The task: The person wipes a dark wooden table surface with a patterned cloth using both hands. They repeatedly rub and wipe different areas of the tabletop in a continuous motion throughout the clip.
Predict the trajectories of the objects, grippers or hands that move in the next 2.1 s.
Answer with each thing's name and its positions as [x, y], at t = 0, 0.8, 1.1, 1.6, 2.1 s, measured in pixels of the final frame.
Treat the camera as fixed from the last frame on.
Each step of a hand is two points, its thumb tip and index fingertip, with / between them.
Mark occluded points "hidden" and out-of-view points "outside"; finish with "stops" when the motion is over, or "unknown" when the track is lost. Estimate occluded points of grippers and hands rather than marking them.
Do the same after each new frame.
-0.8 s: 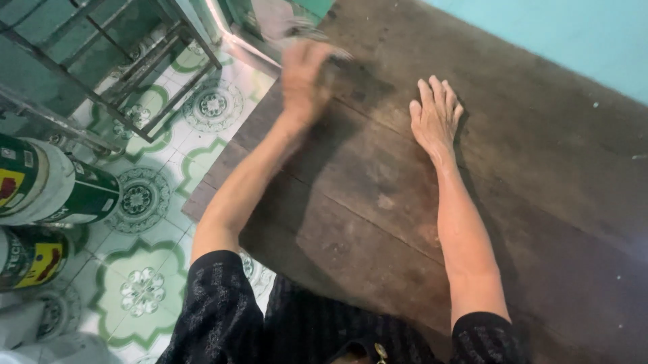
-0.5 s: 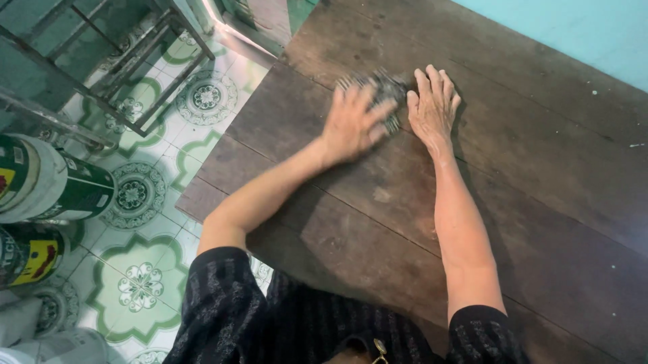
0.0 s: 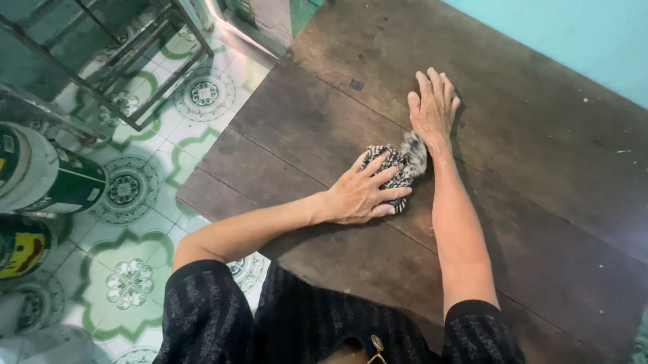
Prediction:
black and white patterned cloth: [393, 172] [319, 134] [363, 210] [285, 196] [221, 164]
left hand: [390, 202]/[403, 180] [326, 166]/[335, 146] [352, 251]/[370, 228] [314, 240]/[320, 213] [257, 184]/[251, 159]

